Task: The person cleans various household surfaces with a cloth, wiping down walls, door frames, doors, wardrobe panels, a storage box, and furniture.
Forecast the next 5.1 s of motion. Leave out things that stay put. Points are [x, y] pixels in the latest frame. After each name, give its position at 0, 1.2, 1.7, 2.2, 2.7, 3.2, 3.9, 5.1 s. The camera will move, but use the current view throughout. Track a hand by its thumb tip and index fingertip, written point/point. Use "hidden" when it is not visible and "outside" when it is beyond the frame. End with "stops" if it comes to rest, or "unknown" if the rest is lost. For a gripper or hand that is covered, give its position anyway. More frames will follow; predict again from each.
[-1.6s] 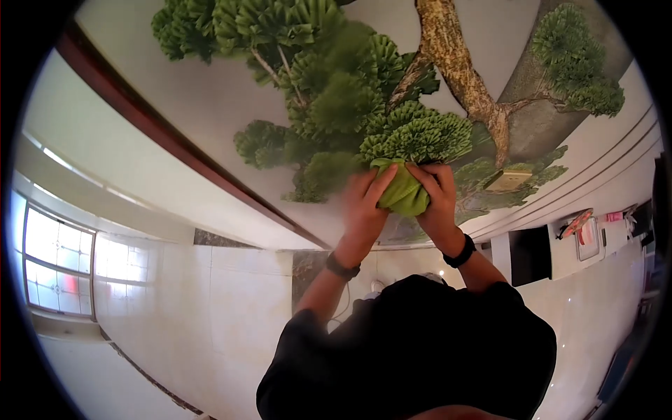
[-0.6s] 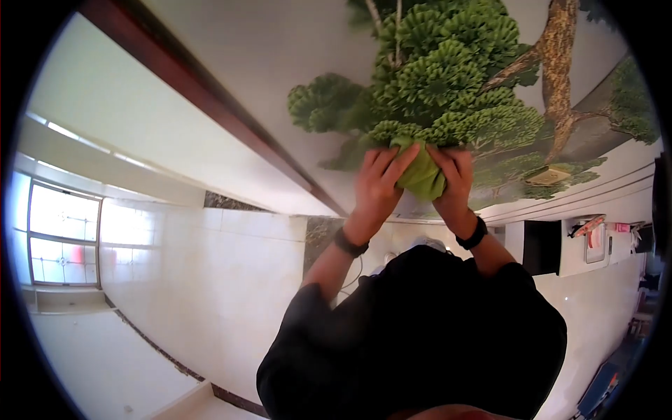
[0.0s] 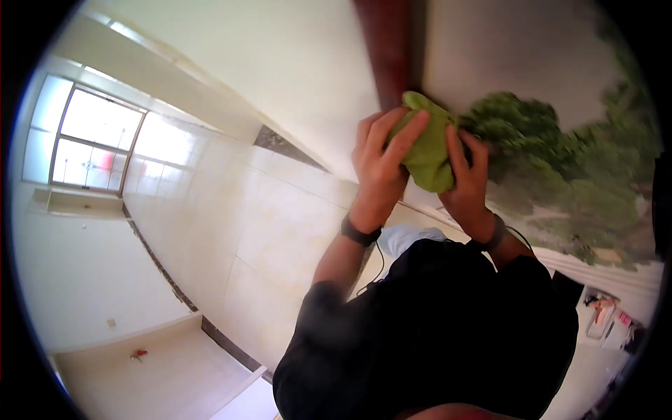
green cleaning cloth: [426, 143] [326, 127] [200, 97] [231, 115] [218, 106] [228, 115] [206, 101] [219, 67]
left hand: [411, 140]/[425, 111] [312, 123]/[316, 104] [199, 100]/[185, 84] [225, 113]/[220, 100] [215, 101]/[207, 89] [216, 104]/[211, 92] [207, 78]/[200, 75] [225, 58]/[216, 52]
right hand: [436, 164]/[445, 128] [332, 123]/[347, 117] [213, 94]/[209, 82] [245, 116]/[239, 105] [233, 106]/[230, 99] [255, 124]/[250, 115] [232, 114]/[221, 117] [232, 72]/[216, 74]

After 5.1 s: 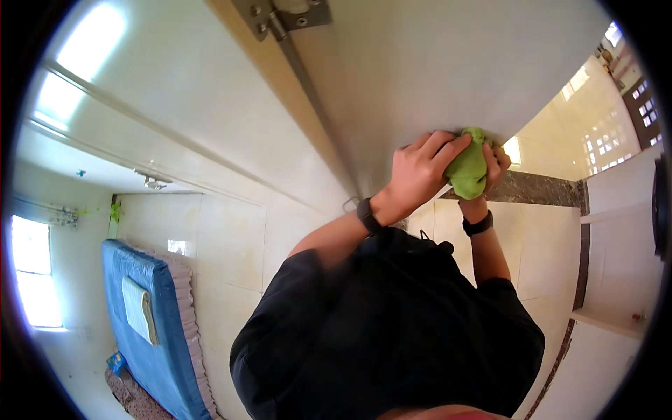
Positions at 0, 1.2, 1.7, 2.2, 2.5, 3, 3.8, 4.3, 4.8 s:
green cleaning cloth: [468, 166] [436, 183] [376, 168] [378, 200] [333, 192] [353, 221] outside outside outside
left hand: [450, 162]/[467, 138] [426, 182]/[430, 161] [373, 167]/[356, 146] [367, 199]/[360, 184] [317, 201]/[301, 182] [344, 234]/[331, 224] outside outside outside
right hand: [459, 156]/[486, 145] [434, 184]/[445, 162] [381, 182]/[374, 151] [381, 205]/[375, 181] [338, 195]/[338, 169] [358, 224]/[340, 209] outside outside outside

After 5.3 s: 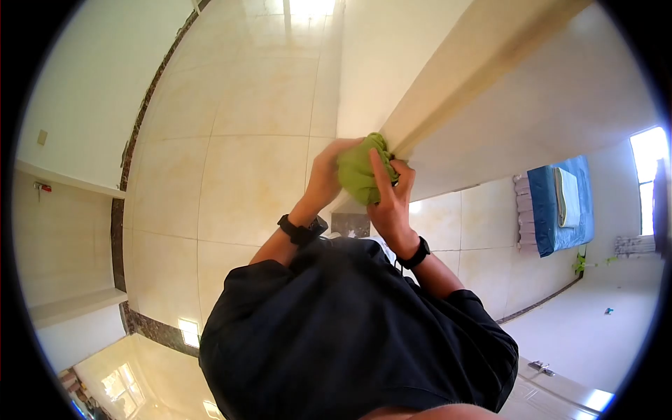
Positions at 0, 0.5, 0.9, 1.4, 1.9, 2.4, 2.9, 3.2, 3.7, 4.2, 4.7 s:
green cleaning cloth: [364, 169] [380, 162] [425, 169] [471, 194] [489, 165] [418, 197] [537, 194] [517, 197] [434, 199] [438, 198] [432, 223]
left hand: [361, 164]/[360, 139] [364, 155]/[377, 129] [400, 174]/[423, 145] [457, 205]/[484, 195] [467, 177]/[507, 164] [403, 206]/[431, 186] [519, 206]/[553, 198] [507, 204]/[529, 198] [422, 208]/[449, 196] [430, 208]/[456, 195] [426, 232]/[441, 213]
right hand: [371, 186]/[370, 153] [381, 174]/[397, 146] [410, 175]/[450, 154] [444, 185]/[466, 181] [460, 156]/[506, 148] [402, 190]/[418, 171] [512, 180]/[526, 179] [502, 192]/[515, 190] [413, 194]/[424, 185] [421, 188]/[432, 176] [430, 232]/[440, 220]

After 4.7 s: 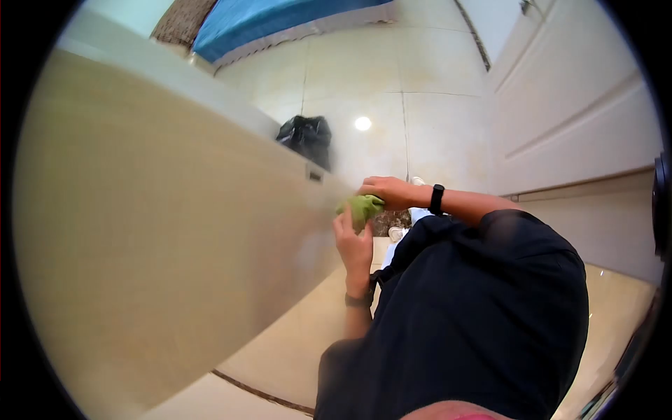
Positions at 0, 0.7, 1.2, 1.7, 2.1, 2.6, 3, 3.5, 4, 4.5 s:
green cleaning cloth: [361, 209] [520, 105] [610, 142] [595, 108] [596, 66] [604, 93] [617, 106] [620, 134] [628, 104] [606, 120]
left hand: [371, 221]/[348, 203] [510, 117]/[505, 83] [596, 137]/[615, 130] [588, 100]/[605, 101] [590, 60]/[602, 57] [598, 87]/[610, 85] [610, 103]/[623, 100] [613, 123]/[626, 129] [622, 98]/[633, 95] [598, 108]/[612, 115]
right hand: [373, 205]/[358, 196] [529, 117]/[528, 90] [601, 159]/[615, 141] [586, 119]/[600, 112] [589, 72]/[599, 67] [596, 97]/[609, 99] [612, 113]/[624, 115] [613, 138]/[625, 146] [621, 110]/[635, 111] [598, 128]/[611, 130]

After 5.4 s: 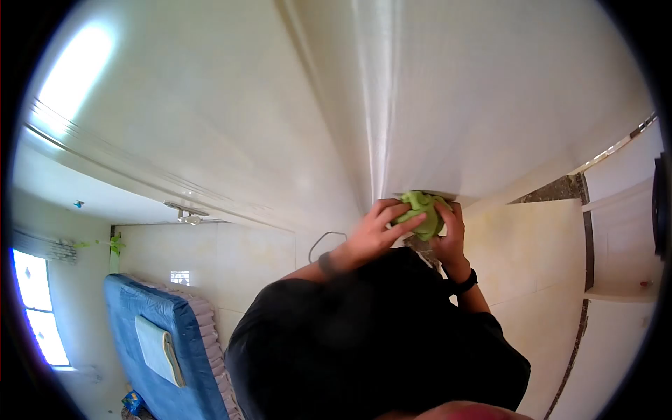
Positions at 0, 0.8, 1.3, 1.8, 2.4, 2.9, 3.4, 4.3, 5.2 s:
green cleaning cloth: [421, 214] [407, 207] [267, 207] [233, 201] [194, 197] [296, 213] [349, 215] [221, 212] [144, 200]
left hand: [399, 229]/[424, 214] [389, 222]/[409, 206] [259, 219]/[253, 203] [231, 214]/[222, 199] [197, 204]/[176, 191] [286, 219]/[284, 209] [336, 225]/[345, 212] [213, 220]/[205, 208] [145, 205]/[130, 196]
right hand: [427, 222]/[435, 199] [409, 218]/[421, 194] [280, 217]/[275, 195] [242, 209]/[238, 190] [208, 212]/[188, 183] [306, 223]/[303, 201] [356, 225]/[360, 204] [234, 221]/[233, 202] [156, 208]/[146, 190]

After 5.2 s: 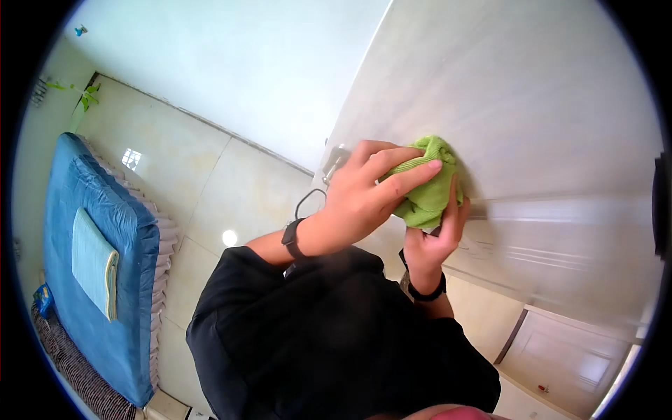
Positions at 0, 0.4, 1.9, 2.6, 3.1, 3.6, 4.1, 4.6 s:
green cleaning cloth: [427, 184] [345, 190] [444, 234] [465, 266] [315, 389] outside outside outside
left hand: [399, 182]/[434, 163] [328, 196]/[343, 164] [428, 236]/[451, 219] [463, 271]/[476, 258] [316, 398]/[300, 398] outside outside outside
right hand: [414, 202]/[446, 172] [351, 208]/[357, 173] [443, 247]/[459, 225] [463, 268]/[475, 253] [329, 375]/[307, 380] outside outside outside

